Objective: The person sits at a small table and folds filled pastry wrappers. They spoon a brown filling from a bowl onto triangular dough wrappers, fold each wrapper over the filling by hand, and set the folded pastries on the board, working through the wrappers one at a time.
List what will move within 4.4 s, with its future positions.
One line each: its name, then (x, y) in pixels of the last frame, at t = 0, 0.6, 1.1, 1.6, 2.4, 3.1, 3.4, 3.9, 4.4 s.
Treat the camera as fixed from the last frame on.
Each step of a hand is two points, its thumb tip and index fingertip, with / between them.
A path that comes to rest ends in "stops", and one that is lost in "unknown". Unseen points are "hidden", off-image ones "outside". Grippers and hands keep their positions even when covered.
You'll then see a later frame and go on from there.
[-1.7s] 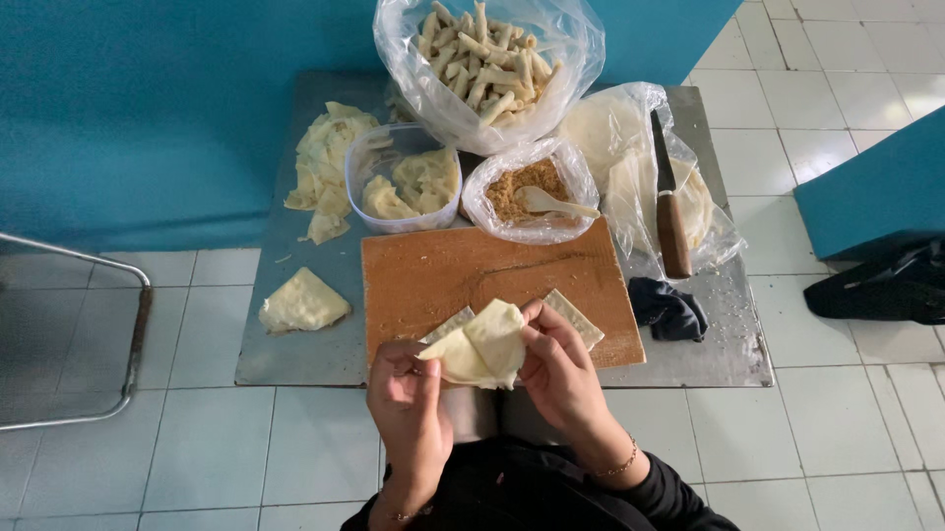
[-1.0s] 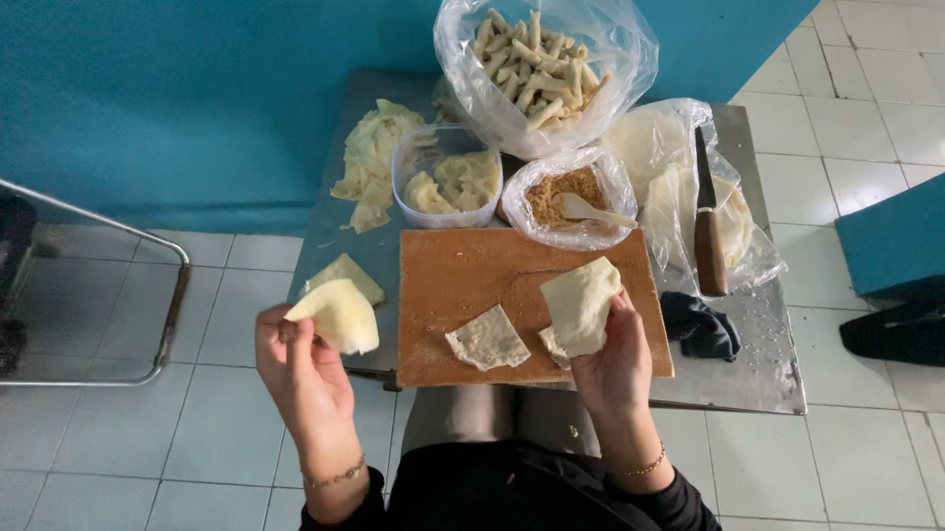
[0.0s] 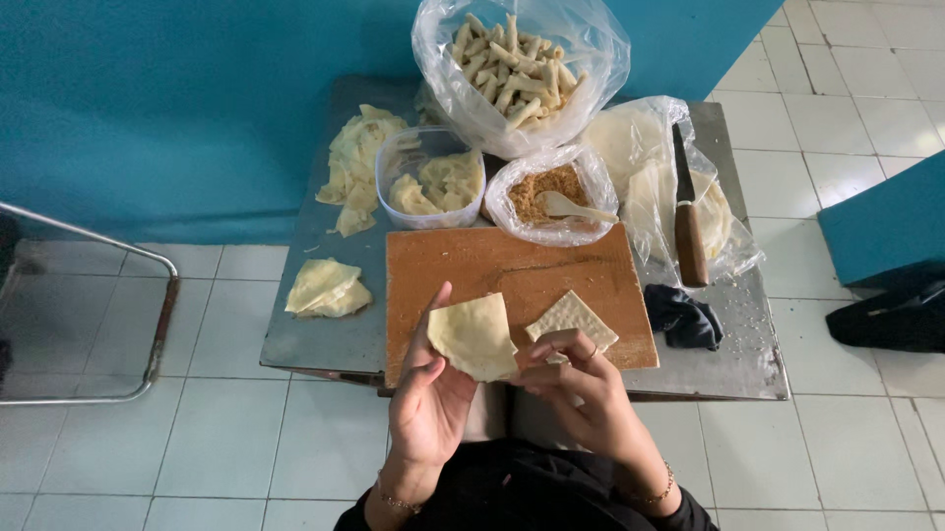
fan-shaped dough wrapper: (472, 336) (495, 354) (501, 388) (535, 426) (542, 426) (537, 415) (519, 396) (530, 386) (534, 389)
left hand: (434, 361)/(445, 288) (491, 397)/(472, 311) (493, 379)/(470, 341) (528, 416)/(521, 405) (528, 422)/(528, 418) (524, 422)/(528, 414) (493, 398)/(493, 391) (522, 414)/(515, 406) (515, 396)/(504, 366)
right hand: (536, 386)/(526, 375) (527, 388)/(522, 382) (534, 403)/(518, 391) (560, 407)/(556, 366) (550, 425)/(566, 367) (546, 425)/(567, 376) (561, 403)/(568, 368) (535, 389)/(522, 374) (544, 401)/(549, 379)

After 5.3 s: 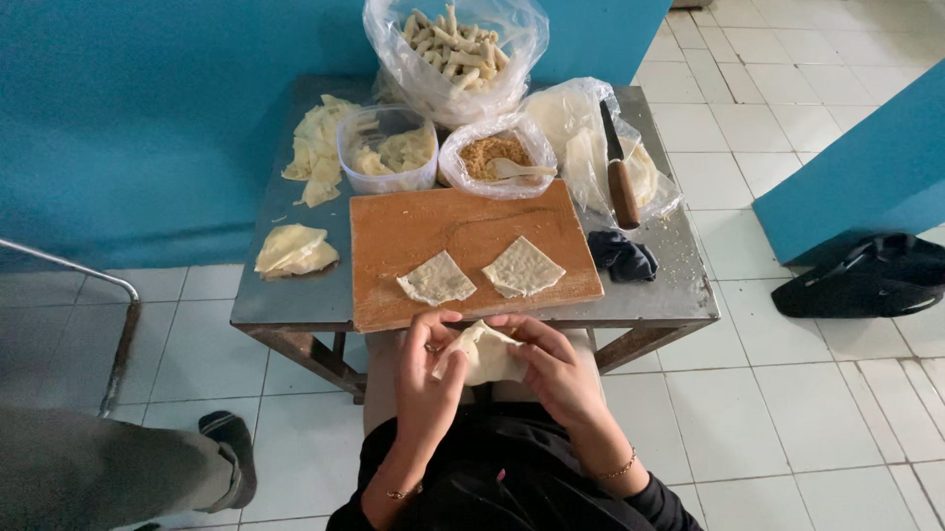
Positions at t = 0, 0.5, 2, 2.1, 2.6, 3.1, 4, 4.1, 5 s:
pale yellow dough wrapper stack: (292, 248) (292, 248) (292, 248) (292, 248) (292, 248) (292, 248) (305, 244) (305, 244) (440, 340)
fan-shaped dough wrapper: (480, 354) (486, 358) (335, 328) (352, 322) (428, 282) (470, 229) (467, 230) (466, 232) (473, 228)
left hand: (463, 351)/(456, 320) (478, 344)/(471, 341) (306, 314)/(311, 314) (326, 313)/(321, 306) (407, 285)/(399, 275) (426, 266)/(413, 254) (294, 246)/(291, 247) (291, 242)/(287, 244) (439, 324)/(436, 319)
right hand: (514, 345)/(493, 324) (509, 354)/(499, 324) (410, 254)/(408, 253) (412, 256)/(407, 252) (462, 265)/(449, 267) (478, 209)/(479, 205) (466, 220)/(467, 209) (460, 226)/(461, 216) (457, 322)/(447, 300)

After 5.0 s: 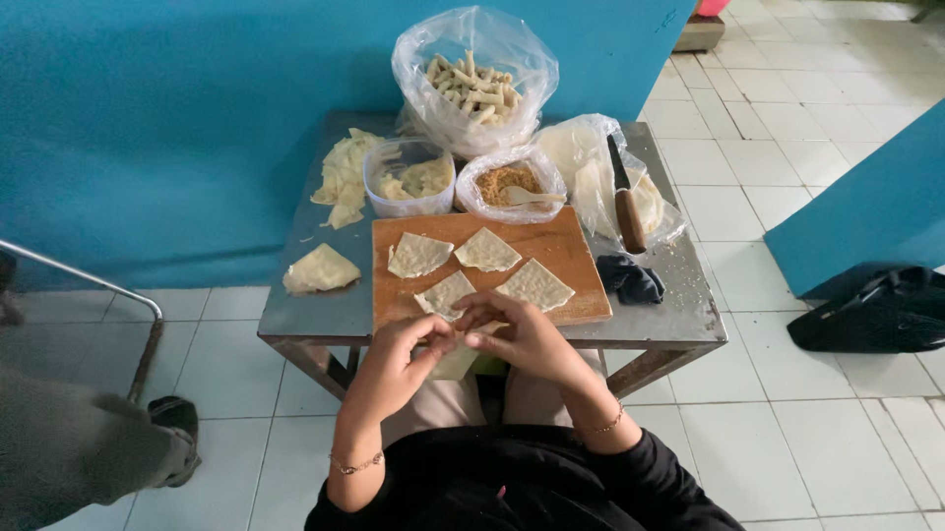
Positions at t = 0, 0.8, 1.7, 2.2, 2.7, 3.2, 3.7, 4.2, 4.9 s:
pale yellow dough wrapper stack: (453, 355) (501, 323) (504, 327) (500, 329) (495, 332) (489, 346) (491, 347) (494, 368) (445, 349)
left hand: (453, 342)/(450, 337) (496, 356)/(473, 306) (506, 362)/(493, 306) (489, 352)/(478, 305) (478, 353)/(473, 301) (468, 359)/(466, 307) (488, 356)/(483, 312) (487, 357)/(480, 328) (426, 348)/(409, 326)
right hand: (470, 341)/(460, 320) (508, 362)/(499, 350) (510, 364)/(508, 360) (511, 357)/(507, 352) (512, 344)/(509, 344) (527, 337)/(503, 332) (506, 346)/(507, 334) (520, 355)/(513, 343) (539, 341)/(523, 329)

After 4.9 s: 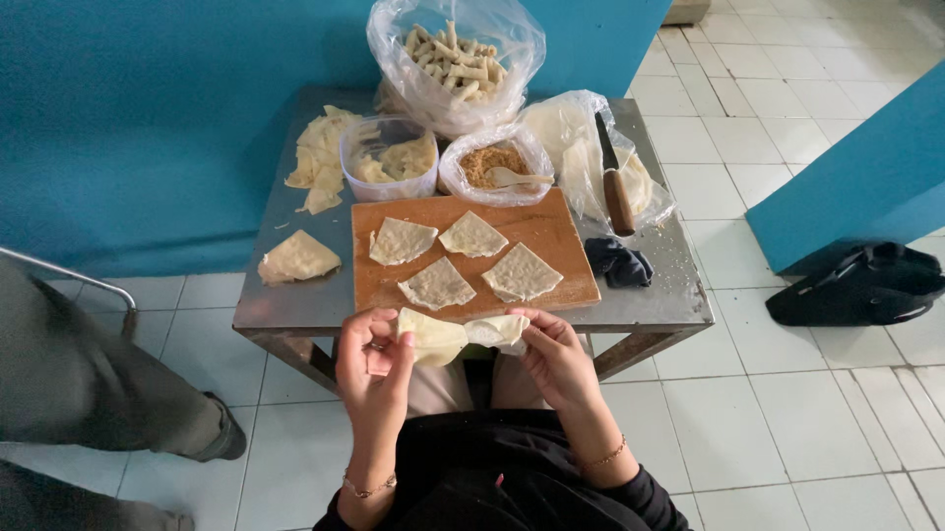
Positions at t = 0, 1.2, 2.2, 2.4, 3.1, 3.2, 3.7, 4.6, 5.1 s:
pale yellow dough wrapper stack: (431, 338) (298, 259) stops
fan-shaped dough wrapper with torn edge: (402, 240) (402, 240) (402, 240) (402, 240) (402, 240) (402, 240) (402, 253) (390, 261) (390, 261)
fan-shaped dough wrapper: (498, 332) (502, 369) (544, 225) (554, 240) (554, 240) (554, 240) (554, 240) (541, 250) (544, 245)
left hand: (412, 336)/(394, 314) (467, 338)/(452, 302) (501, 232)/(501, 231) (408, 260)/(390, 241) (369, 310)/(336, 289) (372, 308)/(346, 289) (375, 272)/(375, 264) (360, 300)/(369, 277) (381, 308)/(386, 283)
right hand: (526, 325)/(510, 313) (503, 364)/(496, 372) (555, 242)/(541, 228) (590, 248)/(579, 224) (573, 297)/(608, 258) (576, 300)/(605, 260) (465, 280)/(466, 266) (523, 252)/(521, 247) (521, 211)/(516, 210)

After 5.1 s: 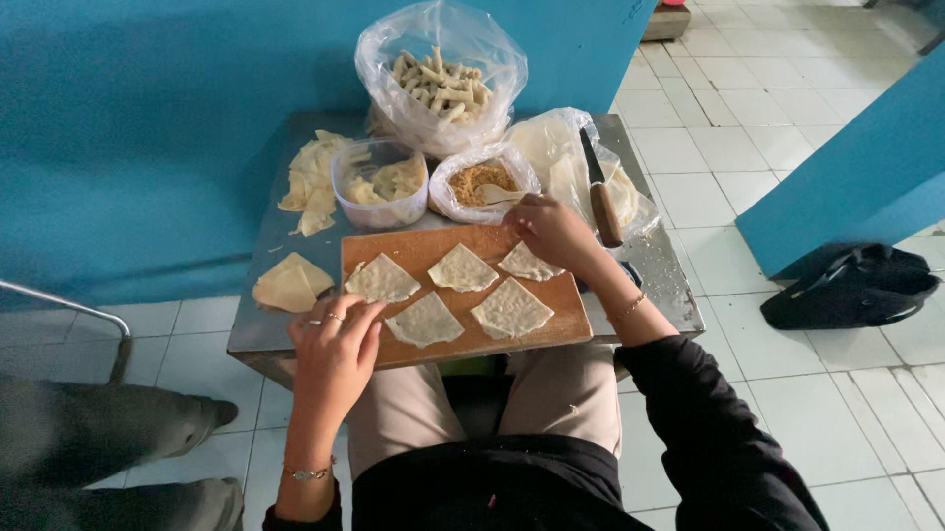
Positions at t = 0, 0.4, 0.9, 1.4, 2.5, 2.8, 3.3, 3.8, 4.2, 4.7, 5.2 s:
left hand: (375, 327)/(380, 302) (400, 325)/(406, 303) (396, 327)/(404, 306) (392, 327)/(396, 308) (386, 322)/(388, 299) (386, 321)/(388, 299) (410, 327)/(412, 305) (465, 307)/(463, 283) stops
right hand: (512, 226)/(507, 225) (414, 178)/(409, 171) (375, 179)/(387, 165) (376, 179)/(388, 172) (384, 190)/(385, 183) (384, 198)/(379, 188) (438, 199)/(434, 189) (496, 250)/(490, 223) (494, 279)/(471, 260) (505, 271)/(462, 246) (501, 264)/(485, 247)

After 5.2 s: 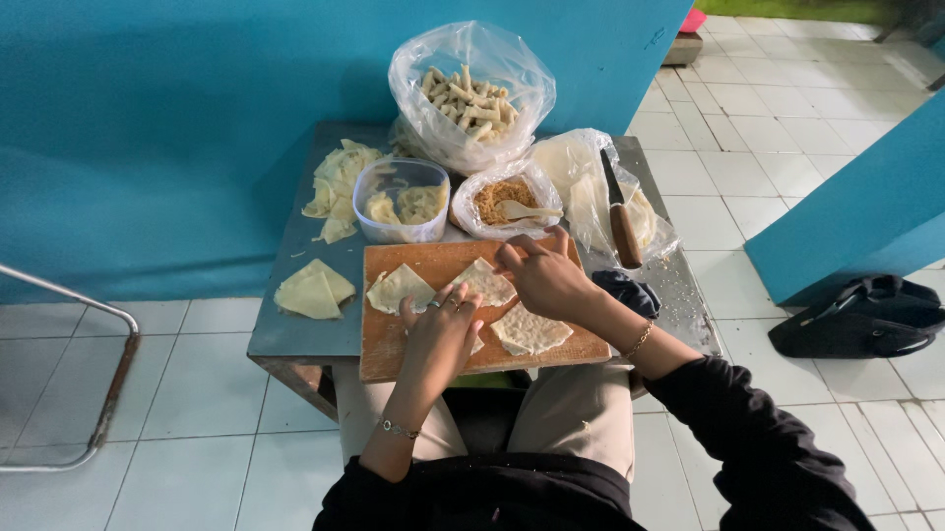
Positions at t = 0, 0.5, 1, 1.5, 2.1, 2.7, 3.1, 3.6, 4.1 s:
left hand: (476, 321)/(477, 296) (477, 321)/(478, 297) (476, 322)/(477, 299) (477, 330)/(472, 303) (431, 340)/(429, 318) (411, 340)/(410, 322) (415, 333)/(411, 309) (421, 328)/(409, 299) (423, 326)/(412, 297)
right hand: (515, 279)/(500, 260) (519, 283)/(488, 256) (516, 292)/(485, 267) (477, 296)/(462, 284) (396, 198)/(395, 174) (407, 209)/(395, 172) (433, 222)/(427, 204) (439, 293)/(410, 265) (443, 293)/(412, 265)

